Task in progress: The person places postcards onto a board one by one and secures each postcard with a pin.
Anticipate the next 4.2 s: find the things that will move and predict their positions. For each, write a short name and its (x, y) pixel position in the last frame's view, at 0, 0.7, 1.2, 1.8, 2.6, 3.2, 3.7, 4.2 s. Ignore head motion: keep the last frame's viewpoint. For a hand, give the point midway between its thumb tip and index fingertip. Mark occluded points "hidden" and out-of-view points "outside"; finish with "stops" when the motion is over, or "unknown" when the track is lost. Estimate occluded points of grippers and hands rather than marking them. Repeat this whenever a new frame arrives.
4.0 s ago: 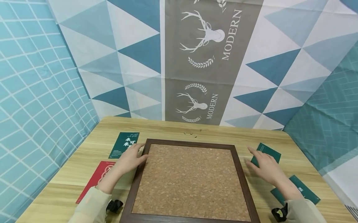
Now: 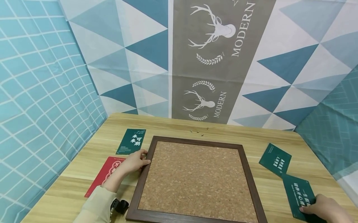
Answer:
green postcard with two lines of white text (一生很短 请你开心勇敢): (302, 199) (301, 197) (298, 192) (294, 183) (286, 173) (280, 167) (270, 160) (262, 154)
right hand: (311, 212) (312, 211) (313, 199) (309, 193) (302, 176) (296, 167) (289, 162) (280, 157)

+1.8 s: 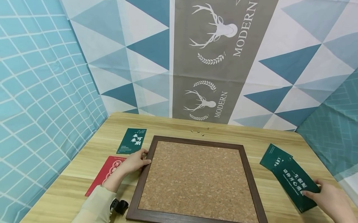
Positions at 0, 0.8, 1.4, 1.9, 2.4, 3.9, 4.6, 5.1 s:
green postcard with two lines of white text (一生很短 请你开心勇敢): (295, 184) (287, 174) (281, 168) (271, 161) (263, 154) (233, 150) (224, 150) (217, 150)
right hand: (310, 194) (303, 177) (298, 168) (291, 162) (281, 158) (249, 149) (239, 146) (232, 147)

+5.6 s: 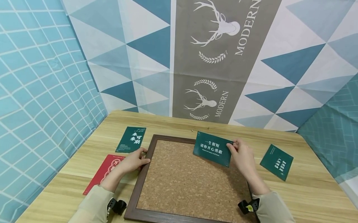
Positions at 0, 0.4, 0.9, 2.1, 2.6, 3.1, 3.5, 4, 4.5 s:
green postcard with two lines of white text (一生很短 请你开心勇敢): (213, 149) (210, 149) (209, 148) (190, 150) (185, 151) (180, 153) (177, 153) (174, 153) (173, 153)
right hand: (227, 144) (223, 143) (224, 140) (206, 142) (200, 144) (194, 145) (191, 146) (189, 145) (188, 146)

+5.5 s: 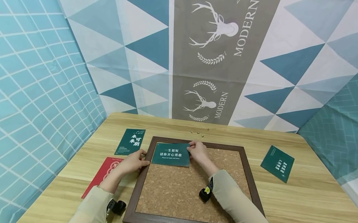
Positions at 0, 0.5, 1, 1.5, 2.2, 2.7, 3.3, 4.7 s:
right hand: (185, 147) (185, 148) (185, 148) (185, 149) (185, 149) (193, 140) (200, 139) (200, 137)

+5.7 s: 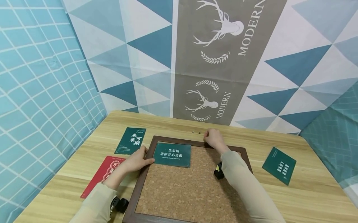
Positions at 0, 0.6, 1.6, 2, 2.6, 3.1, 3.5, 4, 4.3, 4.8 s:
small metal thumbtack: (204, 137) (203, 135) (195, 140) (190, 143) (188, 147) stops
right hand: (203, 139) (200, 137) (192, 141) (188, 145) (185, 148) (185, 148) (185, 148) (185, 149) stops

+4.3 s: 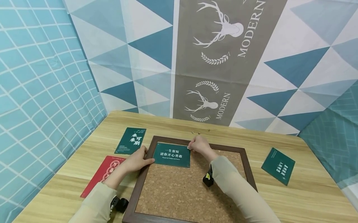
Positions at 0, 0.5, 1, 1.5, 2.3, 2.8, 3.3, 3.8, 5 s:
right hand: (186, 149) (188, 150) (188, 150) (188, 149) (201, 148) (220, 146) (237, 147) (250, 150) (272, 168)

